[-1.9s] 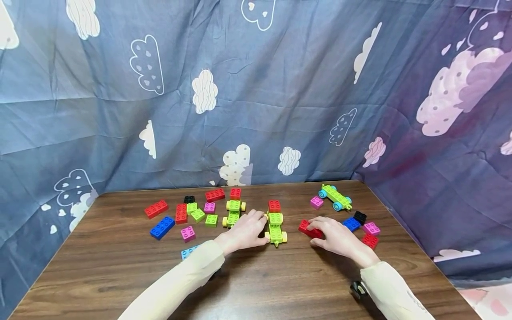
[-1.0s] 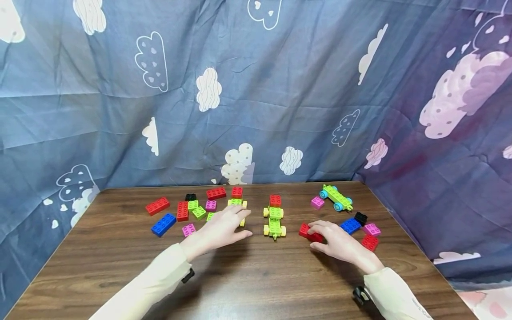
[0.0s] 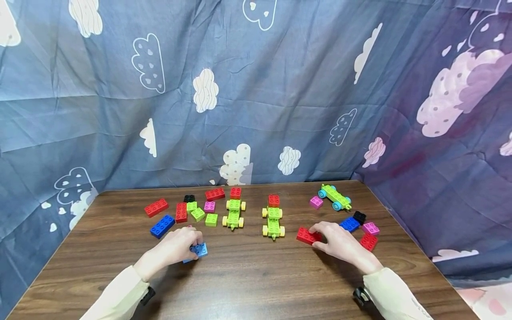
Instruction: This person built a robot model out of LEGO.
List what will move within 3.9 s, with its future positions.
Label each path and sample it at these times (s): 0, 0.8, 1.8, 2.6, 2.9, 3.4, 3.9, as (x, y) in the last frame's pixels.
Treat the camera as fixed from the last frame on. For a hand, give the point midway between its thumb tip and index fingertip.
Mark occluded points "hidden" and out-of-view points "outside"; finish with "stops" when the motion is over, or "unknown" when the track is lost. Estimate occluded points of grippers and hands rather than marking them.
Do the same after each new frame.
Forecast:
light blue flat LEGO plate: (196, 252) (226, 252) (237, 255) (248, 255) (252, 255) stops
red 2x4 LEGO brick: (309, 237) (300, 246) (292, 252) (286, 253) (283, 253) (274, 251) (269, 252)
left hand: (206, 253) (235, 254) (237, 256) (247, 257) (251, 256) stops
right hand: (319, 239) (309, 245) (299, 252) (289, 253) (287, 252) (278, 250) (271, 250)

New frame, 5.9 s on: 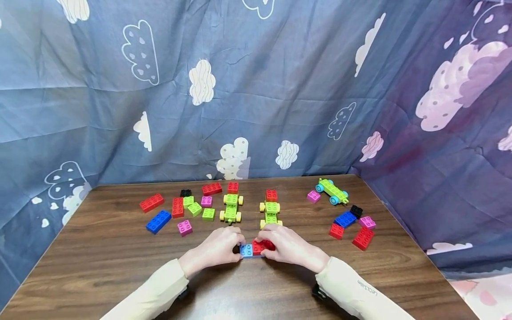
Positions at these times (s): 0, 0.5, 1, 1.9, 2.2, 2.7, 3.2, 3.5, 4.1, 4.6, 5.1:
red 2x4 LEGO brick: (152, 203) (152, 203) (152, 203) (153, 203) (153, 202) (151, 200) (167, 202) (187, 212) (219, 235) (234, 245) (240, 247)
left hand: (250, 252) (250, 253) (235, 228) (159, 200) (158, 203) (156, 201) (175, 203) (195, 212) (226, 235) (241, 245) (246, 247)

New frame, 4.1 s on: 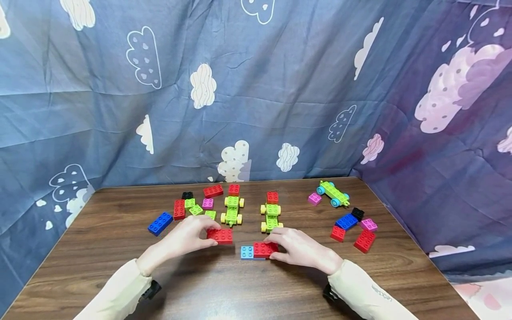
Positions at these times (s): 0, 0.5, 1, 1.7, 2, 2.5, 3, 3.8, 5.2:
red 2x4 LEGO brick: (220, 236) (235, 247) (241, 248) stops
left hand: (227, 237) (242, 247) (247, 249) (252, 251) (253, 250) (254, 250) stops

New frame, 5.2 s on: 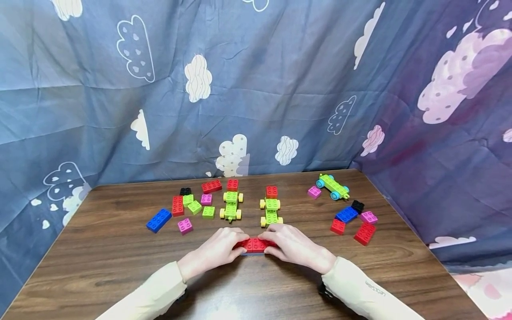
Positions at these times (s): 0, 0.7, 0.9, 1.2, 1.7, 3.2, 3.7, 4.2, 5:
green LEGO car base with yellow wheels and red block: (231, 203) (231, 203) (231, 203) (231, 203) (231, 203) (232, 207) (233, 211) (234, 213) (236, 214)
light blue flat LEGO plate: (253, 253) (253, 253) (253, 253) (253, 256) (252, 257) (253, 257) (254, 257) (260, 234) (259, 196)
red 2x4 LEGO brick: (263, 244) (264, 246) (264, 246) (264, 247) (264, 247) (264, 247) (264, 246) (271, 224) (271, 188)
red 2x4 LEGO brick: (242, 244) (241, 246) (241, 246) (240, 247) (240, 248) (241, 249) (242, 250) (249, 225) (249, 188)
left hand: (256, 244) (252, 246) (243, 247) (243, 248) (242, 247) (239, 189) (238, 193) stops
right hand: (269, 244) (269, 246) (270, 246) (269, 246) (271, 247) (270, 248) (270, 246) (277, 225) (276, 188)

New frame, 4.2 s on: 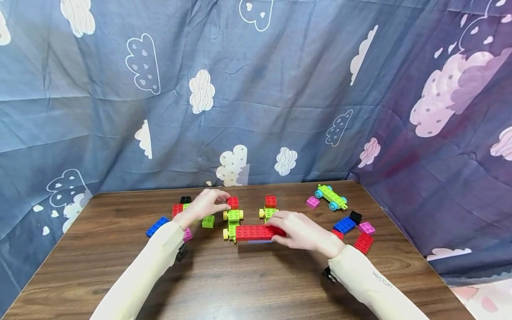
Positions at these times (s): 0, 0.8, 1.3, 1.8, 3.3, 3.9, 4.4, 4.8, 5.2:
green LEGO car base with yellow wheels and red block: (270, 215) (270, 215) (270, 215) (270, 215) (270, 220) (273, 219) (273, 225) (273, 228) (274, 230)
green LEGO car base with yellow wheels and red block: (234, 220) (236, 222) (235, 222) (235, 222) (239, 220) (240, 220) (240, 225) (240, 229) (240, 230)
light blue flat LEGO plate: (259, 242) (259, 204) (253, 205) (251, 205) (255, 203) (256, 204) (257, 209) (257, 213) (257, 215)
red 2x4 LEGO brick: (270, 232) (271, 196) (264, 196) (261, 196) (266, 195) (267, 196) (268, 200) (268, 204) (269, 206)
red 2x4 LEGO brick: (248, 233) (248, 196) (242, 197) (239, 198) (244, 196) (246, 197) (246, 201) (246, 204) (246, 206)
right hand: (276, 232) (275, 196) (268, 196) (265, 196) (278, 194) (280, 195) (282, 200) (282, 204) (283, 206)

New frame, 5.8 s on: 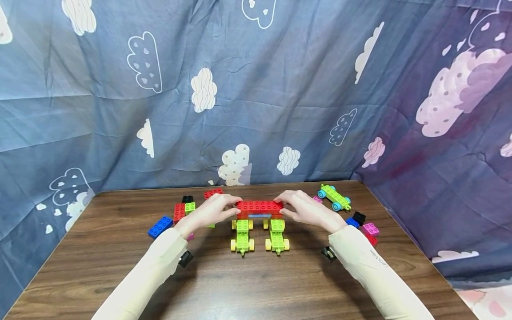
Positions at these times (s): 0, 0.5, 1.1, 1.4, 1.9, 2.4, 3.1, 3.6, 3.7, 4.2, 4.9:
left hand: (249, 205) (250, 206) (250, 206) (250, 207) (251, 207) (251, 207) (251, 207) (250, 207) (250, 207) (250, 208) (223, 193)

